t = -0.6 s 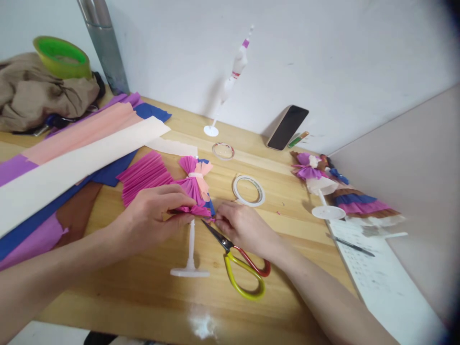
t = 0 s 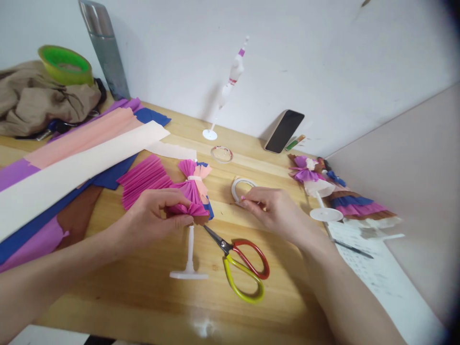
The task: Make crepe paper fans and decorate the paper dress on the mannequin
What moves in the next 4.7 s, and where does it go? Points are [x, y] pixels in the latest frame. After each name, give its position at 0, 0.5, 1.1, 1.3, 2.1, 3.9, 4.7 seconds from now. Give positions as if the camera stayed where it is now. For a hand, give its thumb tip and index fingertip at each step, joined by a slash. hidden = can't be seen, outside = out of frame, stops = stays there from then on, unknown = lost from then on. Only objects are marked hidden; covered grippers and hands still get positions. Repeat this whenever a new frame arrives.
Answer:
scissors with yellow and red handles: [232, 254] [232, 254] [232, 254] [232, 254] [232, 254] [284, 244] [243, 236]
pink and brown pleated paper fan: [190, 208] [192, 211] [198, 237] [200, 235] [206, 224] [186, 212] [193, 222]
small pink paper scrap: [239, 202] [229, 216] stops
left hand: [193, 216]/[193, 218] [196, 222]/[196, 223] [201, 250]/[196, 252] [203, 248]/[201, 249] unknown
right hand: [244, 199]/[247, 212] [253, 199]/[245, 207] [210, 240]/[203, 223] [214, 245]/[205, 217] [210, 238]/[205, 199] [280, 244]/[269, 234] [227, 272]/[223, 224]

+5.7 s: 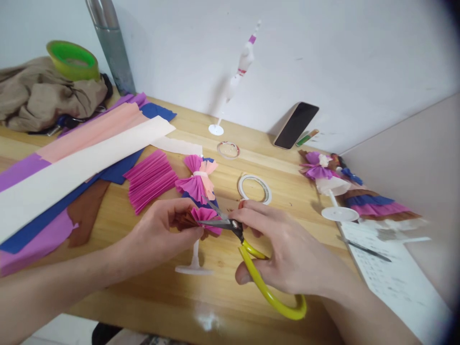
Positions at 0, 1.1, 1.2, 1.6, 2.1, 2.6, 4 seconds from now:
scissors with yellow and red handles: [246, 243] [253, 244] [254, 244] [261, 238] [244, 238] [249, 236] [243, 237]
pink and brown pleated paper fan: [203, 221] [204, 226] [205, 228] [203, 230] [204, 246] [208, 233] [197, 212]
left hand: [212, 230]/[218, 225] [207, 235]/[218, 233] [206, 237]/[217, 235] [204, 241]/[214, 239] [209, 257]/[218, 260] [205, 244]/[213, 247] [207, 220]/[206, 206]
right hand: [235, 268]/[227, 231] [244, 243]/[235, 236] [250, 240]/[236, 237] [243, 249]/[244, 235] [213, 247]/[220, 233] [221, 238]/[224, 232] [212, 248]/[226, 228]

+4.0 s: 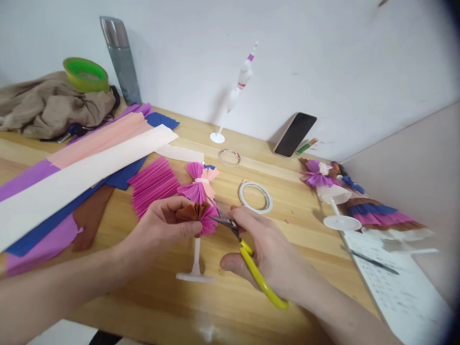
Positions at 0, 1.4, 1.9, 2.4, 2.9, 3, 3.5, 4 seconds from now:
scissors with yellow and red handles: [243, 243] [246, 246] [252, 244] [254, 244] [250, 246] [247, 248] [250, 246] [258, 250]
pink and brown pleated paper fan: [199, 218] [200, 224] [200, 223] [200, 222] [200, 225] [201, 227] [202, 228] [200, 223]
left hand: [208, 226]/[208, 213] [212, 233]/[210, 221] [212, 231]/[212, 225] [212, 230]/[212, 226] [212, 237]/[214, 226] [212, 241]/[214, 230] [215, 239]/[212, 232] [212, 232]/[212, 220]
right hand: [212, 254]/[226, 235] [214, 251]/[244, 247] [221, 252]/[249, 249] [225, 255]/[249, 248] [221, 262]/[232, 237] [219, 263]/[230, 240] [223, 255]/[233, 235] [236, 260]/[246, 238]

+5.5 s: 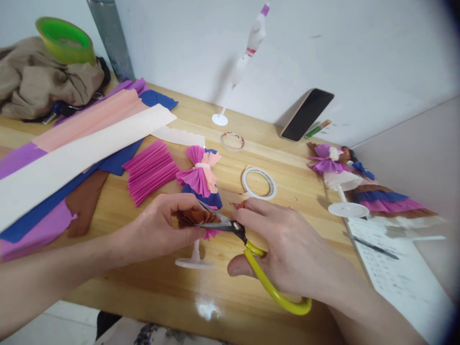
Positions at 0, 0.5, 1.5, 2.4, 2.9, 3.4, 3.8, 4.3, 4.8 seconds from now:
scissors with yellow and red handles: [249, 244] [249, 243] [258, 239] [256, 235] [254, 238] [252, 243] stops
left hand: [212, 230]/[218, 223] [210, 231]/[216, 225] [211, 231]/[215, 218] [210, 233]/[215, 216] [213, 237]/[212, 229] [210, 238]/[209, 233] [213, 234]/[210, 227] [211, 236]/[217, 229] [210, 237]/[214, 231]
right hand: [224, 261]/[235, 234] [222, 263]/[236, 234] [230, 243]/[252, 234] [227, 247]/[256, 239] [227, 266]/[239, 230] [226, 268]/[238, 234] [224, 265]/[239, 233] [225, 266]/[241, 237] [228, 275]/[241, 235]

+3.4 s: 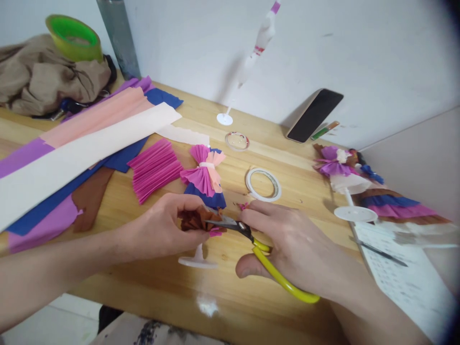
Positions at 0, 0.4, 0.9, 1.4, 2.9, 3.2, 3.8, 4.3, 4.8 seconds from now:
scissors with yellow and red handles: [257, 244] [257, 243] [257, 244] [259, 244] [263, 246] [266, 247] [264, 252] stops
pink and brown pleated paper fan: [203, 222] [203, 221] [204, 223] [205, 223] [205, 226] [205, 228] [203, 236] stops
left hand: [215, 238]/[213, 232] [218, 234]/[215, 226] [215, 236]/[221, 229] [214, 236]/[219, 231] [210, 240]/[224, 235] [210, 242]/[221, 235] [208, 255]/[217, 249] [209, 258]/[218, 250] [212, 257]/[220, 250]
right hand: [229, 268]/[242, 235] [228, 266]/[243, 234] [229, 267]/[245, 237] [232, 276]/[245, 236] [236, 273]/[257, 243] [239, 273]/[260, 244] [239, 282]/[261, 250] [234, 273]/[261, 253] [236, 267]/[263, 254]

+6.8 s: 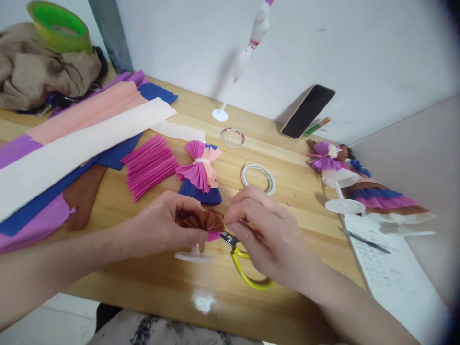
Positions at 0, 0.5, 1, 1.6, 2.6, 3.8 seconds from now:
pink and brown pleated paper fan: [202, 223] [203, 224] [200, 207] stops
left hand: [213, 241]/[208, 237] [216, 241]/[214, 237] [209, 218]/[215, 206] [209, 217]/[214, 206] [208, 215]/[213, 204] [209, 214]/[213, 211]
right hand: [233, 217]/[227, 232] [234, 214]/[228, 228] [235, 215]/[224, 219] [227, 212]/[223, 219] [239, 205]/[230, 214] [230, 200]/[221, 203]

